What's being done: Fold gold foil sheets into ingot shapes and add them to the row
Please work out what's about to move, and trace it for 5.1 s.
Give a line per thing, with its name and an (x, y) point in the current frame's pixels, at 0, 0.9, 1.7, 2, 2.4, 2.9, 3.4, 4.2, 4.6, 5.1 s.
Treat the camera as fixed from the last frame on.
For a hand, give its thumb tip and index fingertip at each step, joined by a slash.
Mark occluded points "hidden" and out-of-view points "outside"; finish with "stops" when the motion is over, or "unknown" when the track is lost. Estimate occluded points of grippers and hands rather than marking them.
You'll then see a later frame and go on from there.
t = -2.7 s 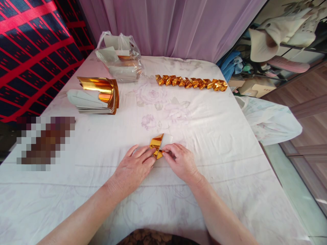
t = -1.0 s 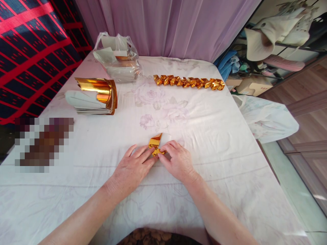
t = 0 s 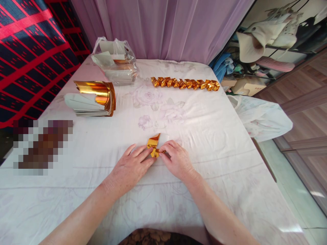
left hand: (150, 163)/(154, 160) (149, 162)/(153, 161) (151, 159)/(155, 153) (150, 157)/(152, 153) (145, 152)/(149, 151) (153, 161)/(153, 154) (154, 164)/(155, 154) (155, 166)/(158, 153) stops
right hand: (162, 152)/(159, 153) (171, 151)/(164, 152) (176, 145)/(169, 142) (173, 146)/(166, 145) (167, 152)/(161, 153) (163, 153)/(158, 153) (165, 151)/(160, 151) (162, 148)/(158, 147) stops

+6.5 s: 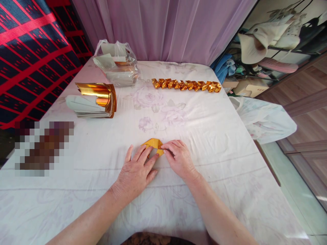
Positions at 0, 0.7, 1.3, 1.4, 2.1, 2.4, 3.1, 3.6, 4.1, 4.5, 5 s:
left hand: (158, 168)/(158, 155) (157, 169)/(159, 157) (150, 167)/(151, 161) (149, 165)/(150, 160) (144, 158)/(150, 153) (143, 156)/(149, 145) (146, 159)/(150, 148) (145, 157)/(150, 149) (155, 170)/(159, 159) (156, 170)/(160, 161) (151, 167)/(155, 160)
right hand: (165, 149)/(160, 149) (165, 150)/(160, 150) (165, 150)/(161, 150) (165, 150)/(161, 151) (159, 154)/(161, 152) (158, 155)/(161, 152) (163, 157)/(159, 153) (164, 156)/(158, 156) (161, 154)/(161, 154) (166, 150)/(162, 147) (167, 153)/(160, 152)

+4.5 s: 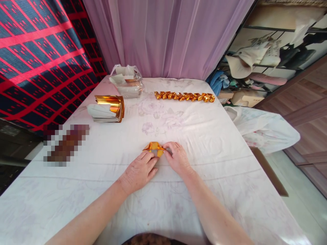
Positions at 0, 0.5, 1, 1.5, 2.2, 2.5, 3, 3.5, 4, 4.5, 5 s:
left hand: (156, 168)/(160, 160) (152, 164)/(156, 159) (150, 164)/(154, 161) (149, 164)/(153, 161) (150, 165)/(154, 159) (150, 165)/(154, 159) (153, 160)/(155, 156) (155, 156)/(154, 156) (145, 153)/(152, 146) (148, 154)/(151, 155) (151, 152)/(149, 153)
right hand: (166, 151)/(162, 149) (167, 153)/(160, 152) (157, 138)/(154, 138) (154, 143)/(152, 144) (163, 141)/(157, 141) (166, 157)/(160, 154) (158, 159)/(157, 157) (159, 158)/(159, 158) (162, 157)/(160, 159) (166, 158)/(160, 156) (166, 153)/(165, 156)

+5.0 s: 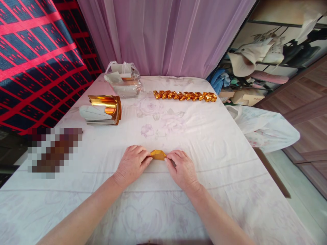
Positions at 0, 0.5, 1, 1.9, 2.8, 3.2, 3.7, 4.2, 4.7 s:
left hand: (151, 157)/(149, 158) (151, 154)/(147, 158) (149, 153)/(147, 157) (153, 164)/(158, 157) (152, 165)/(157, 158) (152, 165)/(160, 157) (148, 166)/(155, 160) (144, 167)/(151, 159) (145, 167)/(151, 160)
right hand: (167, 158)/(166, 161) (167, 155)/(168, 159) (167, 153)/(169, 157) (169, 153)/(167, 154) (164, 155)/(163, 155) (169, 154)/(165, 155) (169, 154)/(165, 155) (169, 154)/(164, 155) (158, 153)/(157, 155)

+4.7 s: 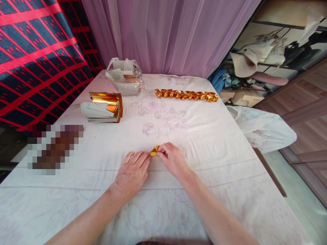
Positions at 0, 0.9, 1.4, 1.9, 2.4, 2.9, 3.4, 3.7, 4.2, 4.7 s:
partly folded gold foil sheet: (155, 151) (154, 152) (154, 152) (156, 150) (161, 154) (160, 157) stops
left hand: (146, 166)/(152, 158) (145, 166)/(152, 159) (146, 167)/(152, 159) (146, 166)/(152, 158) (158, 175)/(163, 166) (159, 169)/(159, 156) stops
right hand: (159, 152)/(158, 153) (156, 147)/(160, 151) (153, 149)/(160, 150) (163, 147)/(162, 148) (164, 154)/(161, 148) (165, 149)/(163, 150) (161, 147)/(165, 145) (164, 145)/(166, 146) stops

